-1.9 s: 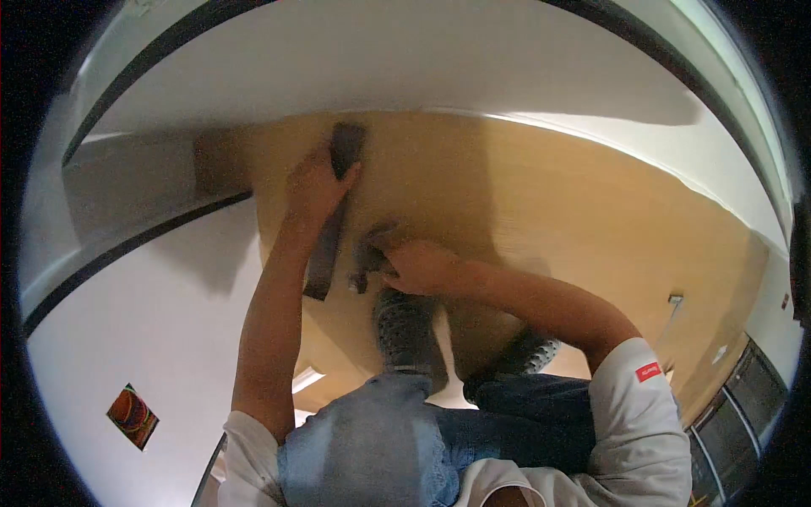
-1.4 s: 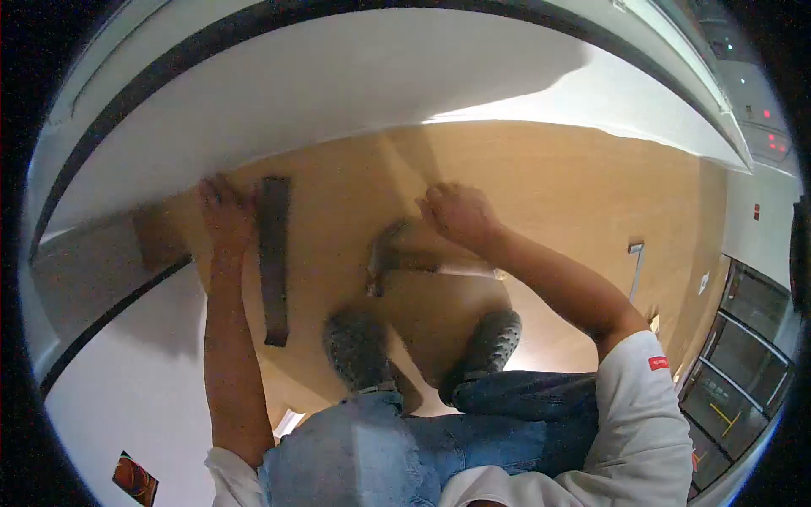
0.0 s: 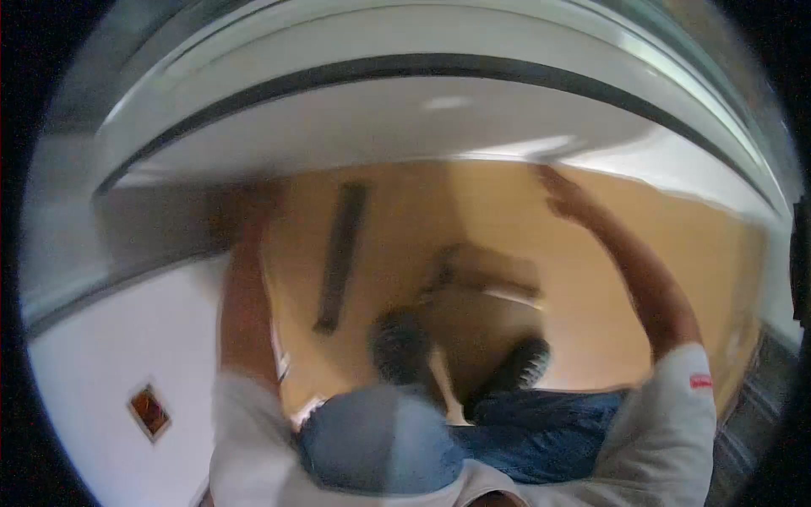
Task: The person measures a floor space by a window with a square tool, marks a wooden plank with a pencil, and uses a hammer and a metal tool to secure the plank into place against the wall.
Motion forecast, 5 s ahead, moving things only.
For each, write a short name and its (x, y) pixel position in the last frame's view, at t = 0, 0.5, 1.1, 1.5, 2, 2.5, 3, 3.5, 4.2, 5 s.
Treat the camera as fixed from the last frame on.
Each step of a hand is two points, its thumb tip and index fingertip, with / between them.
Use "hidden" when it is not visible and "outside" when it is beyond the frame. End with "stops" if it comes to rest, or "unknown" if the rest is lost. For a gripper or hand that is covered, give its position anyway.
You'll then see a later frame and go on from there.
dark flat metal pull bar: (341, 256) (344, 256) (370, 268) (475, 279) (515, 290) (494, 282) (431, 294) outside outside outside
claw hammer with wooden handle: (479, 281) (479, 281) (479, 281) (487, 285) (506, 293) (489, 289) (443, 289) outside outside outside
red pencil: hidden (536, 372) (536, 372) (595, 342) (660, 291) (645, 291) (600, 352) outside hidden hidden
metal try square: (672, 318) (672, 318) (672, 318) (672, 318) (668, 328) (653, 310) (626, 354) outside hidden hidden
left hand: (283, 198)/(258, 187) (324, 246)/(304, 231) (341, 262)/(326, 233) (411, 298)/(412, 263) (454, 297)/(464, 265) (442, 287)/(449, 258) (393, 311)/(391, 286) outside outside outside
right hand: (546, 201)/(534, 176) (532, 395)/(546, 386) (503, 403)/(518, 397) (584, 356)/(589, 352) (656, 300)/(667, 293) (637, 292)/(643, 304) (595, 364)/(598, 351) outside unknown

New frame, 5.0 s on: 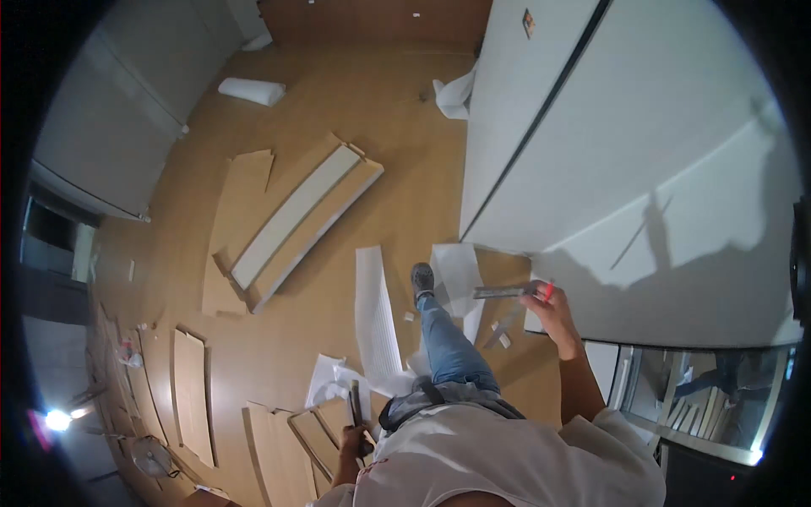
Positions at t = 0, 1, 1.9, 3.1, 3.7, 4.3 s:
dark flat metal pull bar: (356, 412) (309, 188) (387, 36) (415, 82) (406, 70) (406, 70)
claw hammer with wooden handle: (350, 409) (307, 214) (388, 52) (416, 86) (409, 71) (409, 71)
red pencil: (547, 293) (426, 136) (417, 79) (404, 64) (396, 76) (428, 69)
metal try square: (509, 292) (404, 99) (415, 48) (402, 69) (394, 62) (416, 42)
left hand: (360, 429)/(359, 434) (315, 231)/(310, 237) (370, 64)/(369, 60) (402, 95)/(402, 94) (344, 97)/(339, 98) (344, 35)/(346, 37)
right hand: (513, 297)/(511, 291) (424, 133)/(432, 136) (417, 74)/(424, 79) (401, 68)/(407, 67) (395, 72)/(401, 77) (424, 65)/(425, 69)

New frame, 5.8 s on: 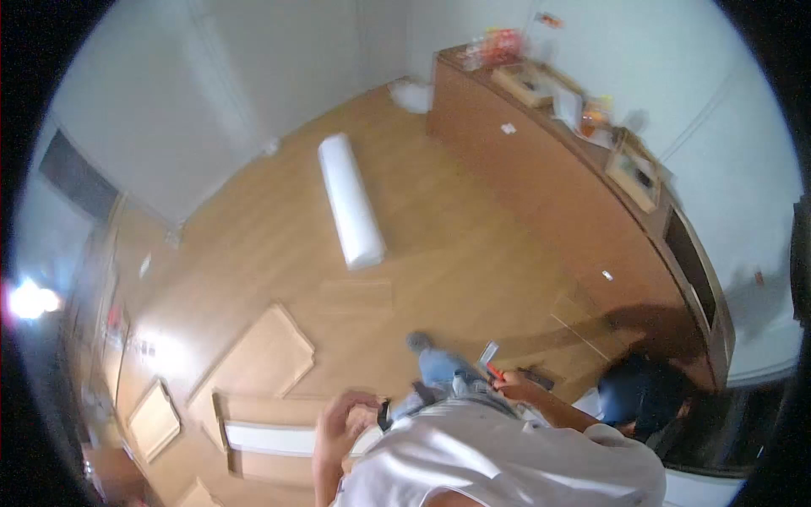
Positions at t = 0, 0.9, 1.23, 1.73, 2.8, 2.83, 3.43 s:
red pencil: (495, 373) (382, 275) (290, 265) (194, 225) hidden hidden hidden
metal try square: (489, 356) (367, 269) (280, 263) (188, 229) hidden hidden hidden
left hand: (379, 412)/(373, 400) (269, 383)/(282, 388) (151, 364)/(165, 371) (143, 307)/(149, 309) (65, 239)/(69, 245) (68, 236)/(71, 242) (167, 230)/(173, 233)
right hand: (495, 385)/(497, 388) (386, 296)/(402, 289) (293, 285)/(296, 283) (197, 237)/(203, 237) (220, 182)/(227, 183) (220, 175)/(227, 175) (207, 213)/(213, 215)

